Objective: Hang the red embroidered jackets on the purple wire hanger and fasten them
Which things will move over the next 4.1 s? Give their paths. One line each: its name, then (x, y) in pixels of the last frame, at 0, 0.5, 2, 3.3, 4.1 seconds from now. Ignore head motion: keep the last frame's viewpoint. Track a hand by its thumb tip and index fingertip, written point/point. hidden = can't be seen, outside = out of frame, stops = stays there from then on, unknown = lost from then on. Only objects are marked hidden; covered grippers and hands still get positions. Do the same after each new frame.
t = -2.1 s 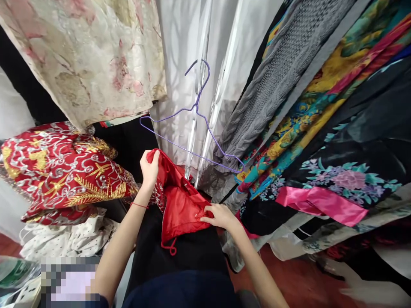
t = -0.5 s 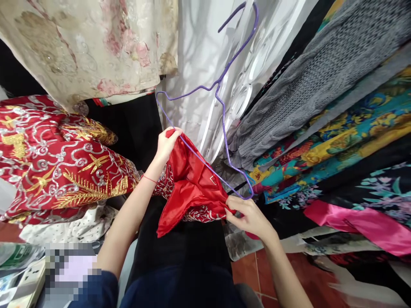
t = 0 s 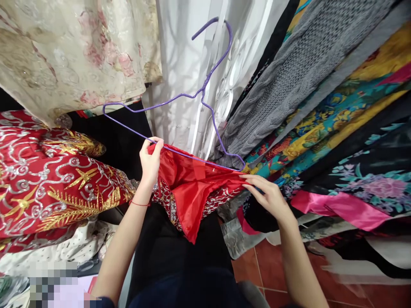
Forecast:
red embroidered garment with drawstring: (191, 188) (198, 189) (181, 179) (194, 175) (189, 172)
purple wire hanger: (202, 96) (202, 97) (207, 101) stops
left hand: (162, 142)/(161, 143) (162, 151)/(160, 153) (89, 115)/(92, 123) (131, 136)/(129, 136) (117, 117)/(109, 137)
right hand: (246, 186)/(242, 186) (265, 157)/(256, 154) (230, 149)/(231, 155) (182, 158)/(177, 157) (171, 116)/(172, 117)

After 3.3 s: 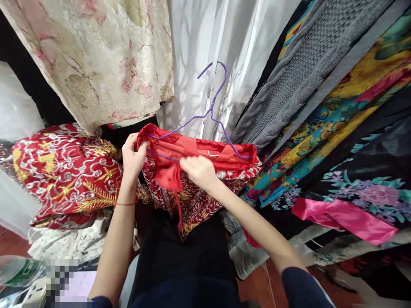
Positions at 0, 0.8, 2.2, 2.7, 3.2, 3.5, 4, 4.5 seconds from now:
red embroidered garment with drawstring: (196, 178) (191, 175) (209, 166) (205, 166) (206, 168) (204, 166) stops
left hand: (146, 143)/(144, 143) (137, 128)/(130, 143) (185, 145)/(184, 146) (175, 186)/(172, 187) (173, 181)/(172, 181) (175, 175)/(173, 178) (170, 174)/(169, 176) (168, 164)/(169, 170)
right hand: (186, 162)/(182, 162) (178, 128)/(179, 128) (174, 124)/(180, 129) (178, 126)/(184, 135) (178, 127)/(183, 135) (178, 126)/(184, 136) (178, 124)/(182, 133) (175, 124)/(180, 131)

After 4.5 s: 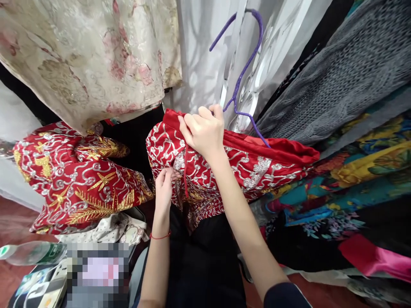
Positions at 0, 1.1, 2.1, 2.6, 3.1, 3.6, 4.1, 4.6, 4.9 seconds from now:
red embroidered garment with drawstring: (215, 171) (218, 172) (214, 170) (216, 170) (216, 171) (214, 176) (212, 179) (210, 180) (209, 180)
left hand: (173, 167)/(175, 173) (182, 168)/(179, 169) (174, 170)/(175, 173) (176, 168)/(177, 171) (175, 166)/(177, 169) (169, 173)/(172, 179) (166, 183)/(169, 183) (161, 182)/(162, 188) (159, 183)/(158, 191)
right hand: (179, 119)/(186, 127) (182, 121)/(187, 130) (180, 119)/(185, 128) (181, 119)/(187, 128) (181, 118)/(187, 129) (180, 120)/(185, 129) (168, 185)/(163, 180) (164, 179)/(165, 180) (164, 178)/(166, 182)

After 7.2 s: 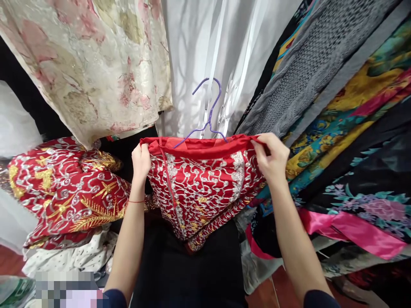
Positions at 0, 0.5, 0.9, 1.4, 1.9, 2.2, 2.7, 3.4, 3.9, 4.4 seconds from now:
left hand: (144, 145)/(149, 152) (145, 142)/(150, 143) (162, 136)/(164, 146) (167, 160)/(164, 166) (165, 205)/(167, 207) (156, 208)/(162, 207) (146, 191)/(149, 188) (158, 179)/(158, 180) (162, 175)/(165, 177) (165, 175)/(164, 175)
right hand: (256, 139)/(255, 144) (249, 149)/(249, 151) (255, 153)/(256, 154) (246, 167)/(255, 157) (169, 182)/(171, 175) (165, 174)/(164, 178) (162, 185)/(159, 191) (171, 186)/(166, 185) (166, 189)/(166, 187) (163, 192)/(160, 190)

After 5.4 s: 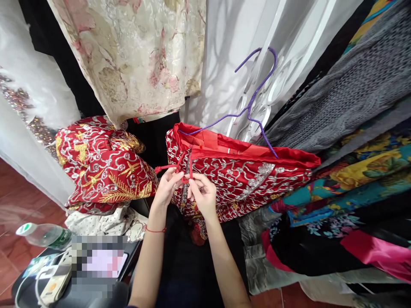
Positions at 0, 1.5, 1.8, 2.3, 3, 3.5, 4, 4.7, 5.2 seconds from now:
left hand: (183, 173)/(179, 174) (190, 176)/(195, 177) (183, 172)/(188, 175) (180, 171)/(183, 179) (179, 168)/(183, 172) (178, 163)/(186, 164) (178, 143)/(179, 145) (171, 142)/(172, 146) (176, 161)/(176, 166)
right hand: (191, 180)/(186, 178) (190, 190)/(188, 190) (191, 178)/(189, 176) (188, 165)/(190, 162) (192, 174)/(193, 175) (189, 183)/(189, 170) (203, 173)/(189, 170) (177, 195)/(178, 200) (185, 162)/(185, 160)

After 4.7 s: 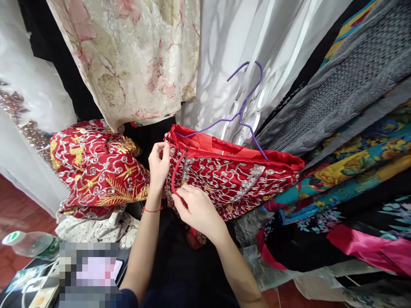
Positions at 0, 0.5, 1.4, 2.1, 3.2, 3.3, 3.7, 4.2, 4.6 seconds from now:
left hand: (168, 146)/(169, 149) (174, 163)/(173, 168) (170, 137)/(170, 133) (196, 160)/(196, 157) (165, 133)/(165, 135) (166, 134)/(166, 135) (176, 134)/(178, 128) (177, 136)/(177, 136) (174, 139)/(175, 139)
right hand: (175, 197)/(176, 202) (182, 164)/(181, 163) (200, 142)/(199, 153) (194, 151)/(186, 152) (214, 148)/(209, 152) (217, 148)/(212, 151) (253, 151)/(257, 147) (251, 148)/(252, 149) (255, 150)/(252, 154)

